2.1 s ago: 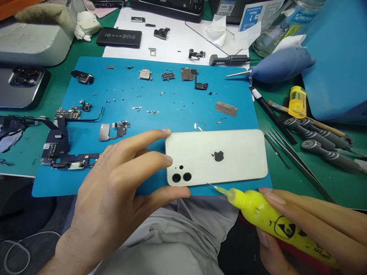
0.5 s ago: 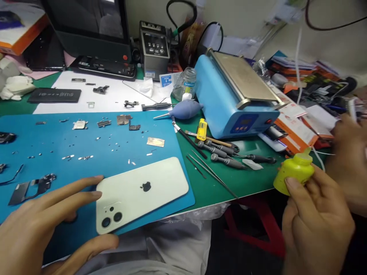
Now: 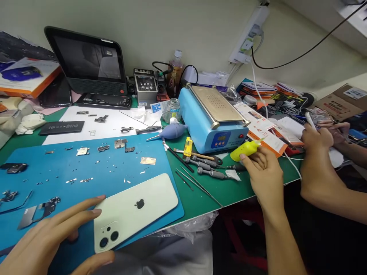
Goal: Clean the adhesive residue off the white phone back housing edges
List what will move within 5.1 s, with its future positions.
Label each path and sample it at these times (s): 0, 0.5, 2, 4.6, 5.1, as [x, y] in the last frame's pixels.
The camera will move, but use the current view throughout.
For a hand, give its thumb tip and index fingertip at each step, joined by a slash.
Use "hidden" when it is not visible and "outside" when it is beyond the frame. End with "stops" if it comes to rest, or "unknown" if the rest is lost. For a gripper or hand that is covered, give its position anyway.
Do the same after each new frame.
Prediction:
long metal tweezers: [199, 186] [196, 181] [198, 216] [197, 184] [205, 172]
right hand: [247, 149]/[252, 143] [210, 193]/[207, 193] [171, 218]/[163, 218] [181, 175]/[182, 182] [188, 171]/[186, 177]

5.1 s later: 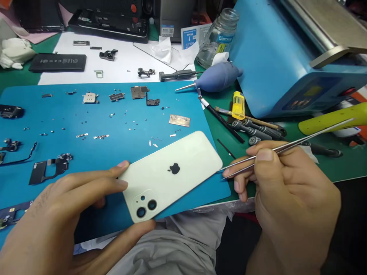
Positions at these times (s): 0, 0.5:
right hand: [255, 143]/[249, 153] [262, 138]/[252, 152]

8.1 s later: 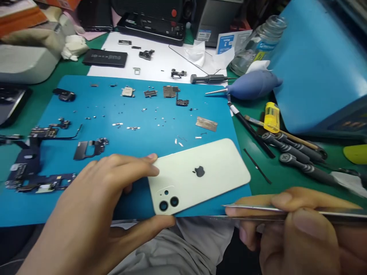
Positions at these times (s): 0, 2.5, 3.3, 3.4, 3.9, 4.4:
white phone back housing: [198, 176] [199, 181] [201, 189] stops
long metal tweezers: [298, 215] outside [259, 145] [267, 173] stops
small white cleaning cloth: [351, 183] [351, 183] [351, 183] [351, 183] [363, 184] [258, 191]
left hand: [158, 196]/[153, 165] [150, 204]/[148, 194] unknown
right hand: [279, 197]/[271, 196] outside [330, 181]/[271, 159] [350, 187]/[301, 156] outside [284, 213]/[289, 208]

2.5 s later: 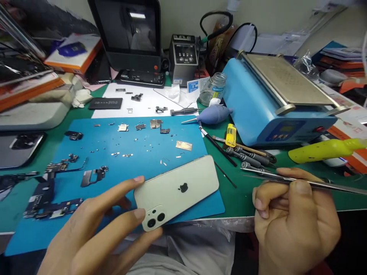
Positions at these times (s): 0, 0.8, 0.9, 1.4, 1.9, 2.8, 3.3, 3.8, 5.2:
long metal tweezers: [304, 183] [223, 158] [232, 179] stops
small white cleaning cloth: [294, 179] [294, 179] [294, 179] [298, 178] [229, 194] [162, 206] [182, 195] [152, 210] [211, 189]
right hand: [296, 174]/[280, 173] [263, 179]/[226, 167] [273, 181]/[241, 164] [299, 189]/[297, 183] [239, 208]/[235, 201] [177, 231]/[165, 210] [173, 218]/[167, 199] [155, 234]/[150, 210] [223, 205]/[217, 199]

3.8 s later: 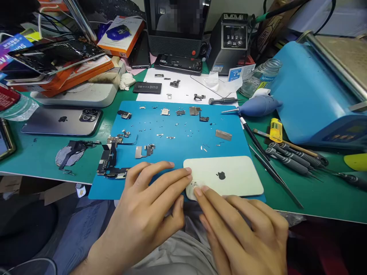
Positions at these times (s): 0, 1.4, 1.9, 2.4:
white phone back housing: [222, 176] [224, 182] [243, 184] [243, 184]
small white cleaning cloth: [192, 191] [265, 186] [274, 196] [283, 207]
left hand: [180, 190]/[192, 179] [167, 191]/[187, 180] unknown
right hand: [206, 210]/[199, 190] [268, 199]/[264, 192] [233, 251]/[240, 232] [285, 223]/[289, 212]

